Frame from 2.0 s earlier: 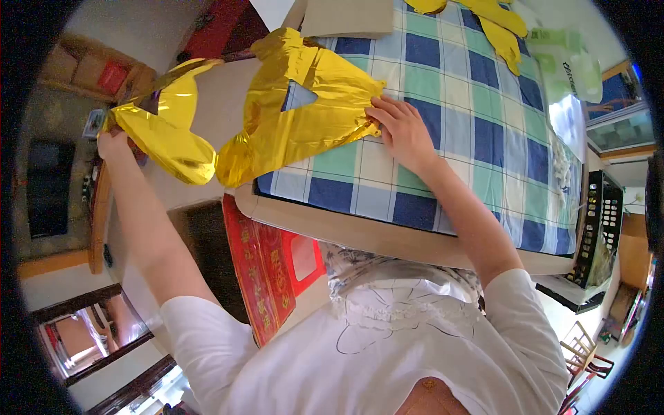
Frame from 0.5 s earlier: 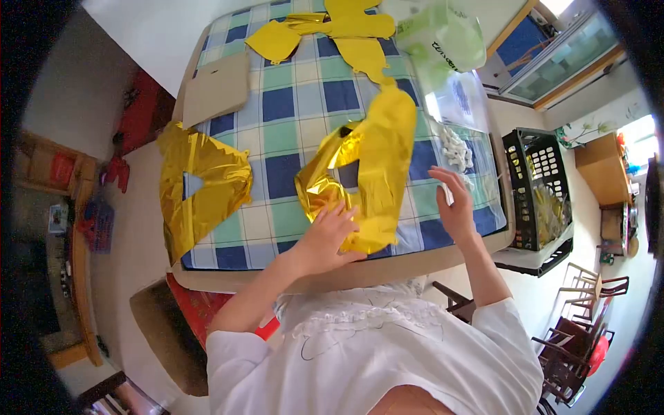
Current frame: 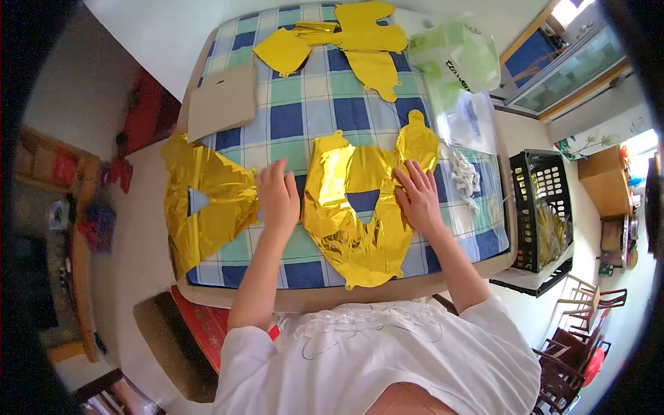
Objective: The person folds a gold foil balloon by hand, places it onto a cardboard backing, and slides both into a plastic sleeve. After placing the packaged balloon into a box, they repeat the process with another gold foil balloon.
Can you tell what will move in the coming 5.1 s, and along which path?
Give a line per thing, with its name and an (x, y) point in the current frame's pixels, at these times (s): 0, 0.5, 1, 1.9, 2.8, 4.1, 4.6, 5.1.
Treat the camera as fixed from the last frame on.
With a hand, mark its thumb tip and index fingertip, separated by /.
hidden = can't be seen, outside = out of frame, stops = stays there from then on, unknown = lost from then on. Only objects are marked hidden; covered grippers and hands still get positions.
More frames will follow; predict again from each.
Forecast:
gold foil letter A balloon: (361, 213) (365, 224) (358, 216) (358, 214) (362, 211) (356, 211) (357, 194) (360, 193)
left hand: (301, 175)/(291, 157) (333, 183)/(337, 178) (294, 178)/(287, 164) (295, 173)/(276, 156) (331, 194)/(308, 167) (326, 202)/(317, 172) (327, 177)/(317, 149) (367, 118)/(363, 99)

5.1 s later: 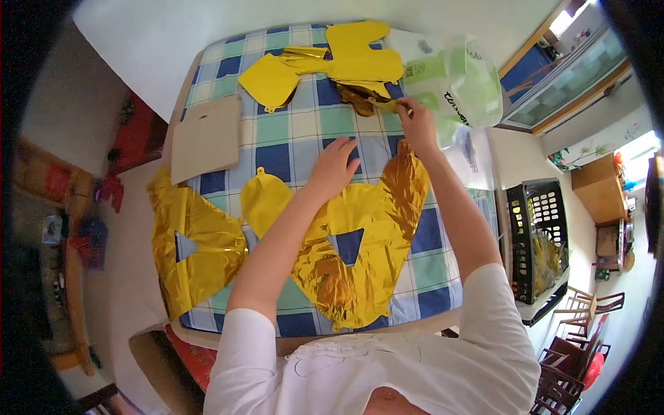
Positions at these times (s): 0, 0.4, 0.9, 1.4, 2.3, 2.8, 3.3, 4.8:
long gold foil letter balloon: (365, 78) (361, 90) (359, 123) (372, 161) (367, 71) (360, 75) (362, 81) (57, 169)
stack of gold foil letter balloons: (363, 95) (361, 102) (361, 133) (372, 171) (369, 77) (360, 82) (362, 98) (361, 77)
left hand: (358, 162)/(354, 140) (359, 120)/(353, 122) (373, 164)/(367, 153) (361, 243)/(355, 213) (362, 87)/(359, 91) (356, 109)/(356, 112) (352, 106)/(349, 111) unknown
right hand: (398, 106)/(398, 103) (373, 126)/(372, 122) (387, 126)/(372, 129) (380, 115)/(377, 115) (389, 0)/outside (363, 111)/(358, 102) (369, 105)/(374, 103) (364, 68)/(371, 60)

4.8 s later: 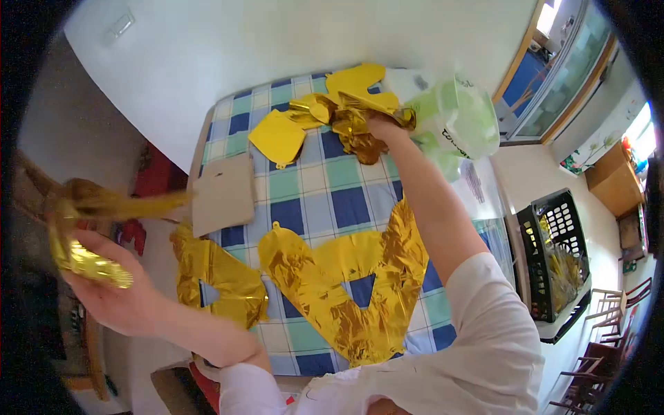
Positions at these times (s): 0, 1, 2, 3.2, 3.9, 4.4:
long gold foil letter balloon: (88, 223) (287, 199) (370, 278) (361, 255) (356, 261) (353, 259)
left hand: (75, 283)/(59, 241) (201, 295)/(185, 258) (336, 344)/(324, 327) (341, 330)/(336, 306) (345, 335)/(346, 314) (302, 224)/(297, 208)
right hand: (364, 116)/(370, 106) (331, 281)/(313, 198) (378, 267)/(387, 224) (375, 211)/(374, 193) (357, 296)/(351, 277) (340, 212)/(333, 194)

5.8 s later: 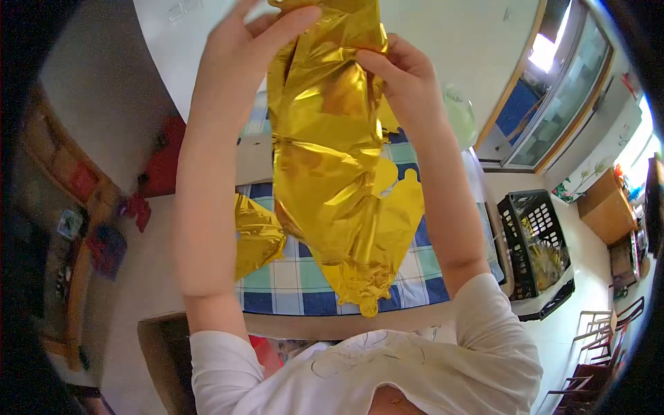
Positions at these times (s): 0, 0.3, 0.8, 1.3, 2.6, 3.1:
folded gold foil balloon: (326, 124) (342, 113) (341, 103) (364, 109) (355, 134) (355, 138)
left hand: (310, 21)/(306, 9) (316, 48)/(303, 57) (293, 50)/(281, 46) (322, 62)/(310, 48) (299, 77)/(286, 108) (298, 103)/(297, 98)
right hand: (355, 59)/(359, 50) (378, 71)/(382, 38) (420, 93)/(410, 58) (412, 103)/(406, 88) (401, 115)/(397, 93) (400, 122)/(396, 96)

